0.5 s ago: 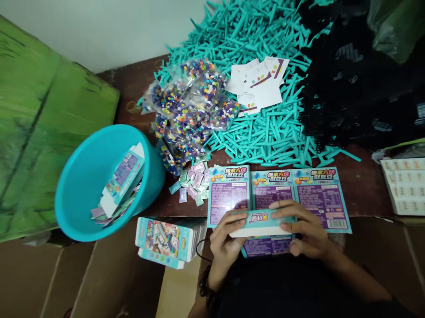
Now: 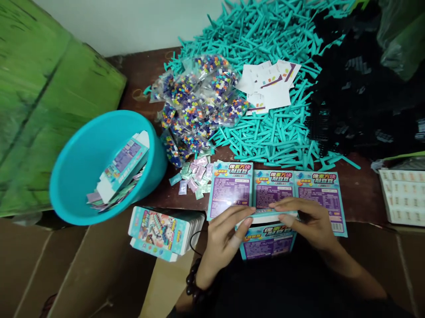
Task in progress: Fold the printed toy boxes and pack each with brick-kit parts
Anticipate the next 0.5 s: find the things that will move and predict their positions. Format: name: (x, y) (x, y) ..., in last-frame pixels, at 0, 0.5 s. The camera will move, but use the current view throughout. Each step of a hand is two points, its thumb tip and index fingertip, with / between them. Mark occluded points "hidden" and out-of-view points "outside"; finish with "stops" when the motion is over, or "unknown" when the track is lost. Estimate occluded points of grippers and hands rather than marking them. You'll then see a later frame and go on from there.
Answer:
left hand: (247, 223)/(256, 212) (253, 243)/(258, 222)
right hand: (280, 218)/(276, 213) (282, 236)/(273, 232)

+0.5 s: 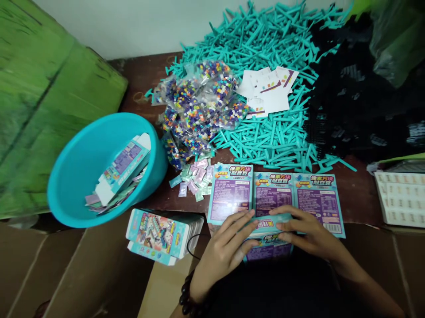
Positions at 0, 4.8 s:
teal and purple toy box: (267, 237) (273, 197)

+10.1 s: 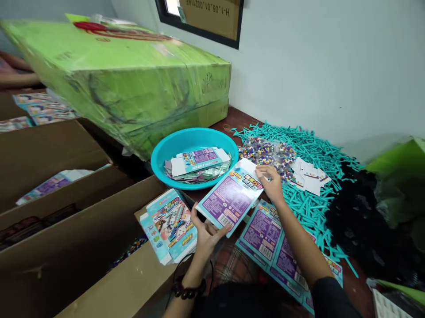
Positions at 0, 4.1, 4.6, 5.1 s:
teal and purple toy box: (230, 198) (248, 212) (250, 209) (251, 217)
bag of colorful bricks with card and black plate: hidden (382, 231) (334, 219) (320, 216)
left hand: (230, 224)/(196, 202) (249, 218)/(237, 212) (253, 215)/(241, 207) (253, 223)/(238, 212)
right hand: (258, 172)/(258, 172) (380, 228)/(381, 225) (339, 228)/(339, 221) (314, 205)/(315, 209)

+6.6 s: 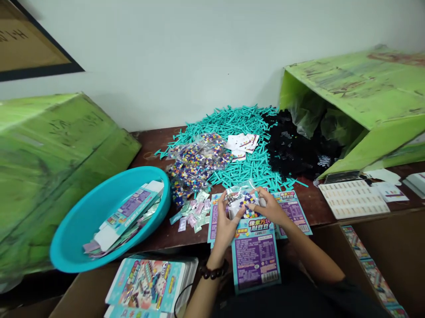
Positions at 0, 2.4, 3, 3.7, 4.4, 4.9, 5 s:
teal and purple toy box: (254, 252) (257, 243) (258, 249) (261, 250) (262, 252) (283, 224) (299, 207)
left hand: (243, 206)/(226, 192) (251, 233)/(235, 209) (243, 223)/(240, 214) (249, 214)/(252, 213) (251, 228)/(257, 218) (232, 214)/(229, 196) (222, 209)/(214, 195)
right hand: (248, 205)/(250, 197) (266, 214)/(262, 201) (269, 217)/(260, 211) (264, 216)/(266, 212) (268, 225)/(267, 218) (292, 222)/(295, 204) (302, 207)/(306, 193)

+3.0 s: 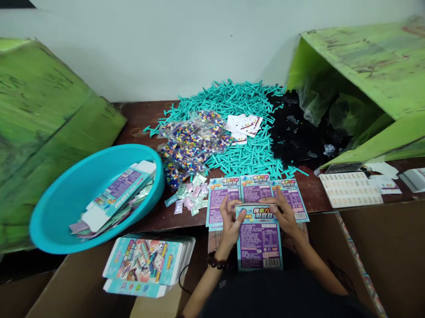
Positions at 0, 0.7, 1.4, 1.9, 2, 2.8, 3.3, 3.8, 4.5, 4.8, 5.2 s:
teal and purple toy box: (258, 237) (263, 239) (264, 240) (284, 212) (300, 197) (291, 195) stops
left hand: (243, 211)/(241, 201) (251, 203)/(253, 201) (253, 217)/(260, 207) (232, 202)/(229, 183) (222, 196)/(213, 181) (225, 203)/(213, 192) stops
right hand: (272, 207)/(262, 200) (268, 206)/(268, 202) (270, 214)/(268, 207) (294, 212)/(297, 194) (305, 198)/(308, 184) (297, 191)/(298, 181) stops

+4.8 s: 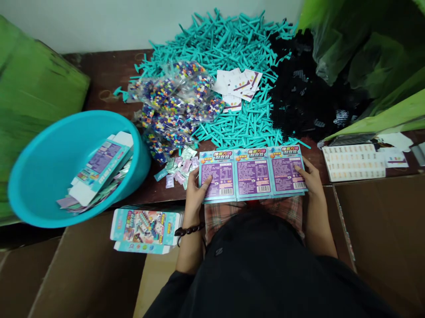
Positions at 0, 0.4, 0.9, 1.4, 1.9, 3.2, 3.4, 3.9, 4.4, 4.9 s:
teal and purple toy box: (101, 164) (101, 164) (101, 164) (101, 164) (101, 164) (97, 158) (46, 147) (235, 167) (223, 192) (232, 195)
left hand: (212, 176)/(202, 167) (212, 177)/(202, 168) (212, 177)/(202, 167) (212, 178)/(201, 168) (211, 177)/(201, 167) (92, 157)/(87, 165) (49, 161)/(49, 157) (232, 202)/(243, 193) unknown
right hand: (295, 166)/(297, 154) (295, 166)/(297, 155) (295, 166)/(298, 155) (295, 166)/(297, 154) (295, 166)/(297, 154) (242, 207)/(232, 207) (245, 200)/(236, 195) (252, 180)/(249, 161) (257, 197)/(254, 166) (263, 184)/(249, 179)

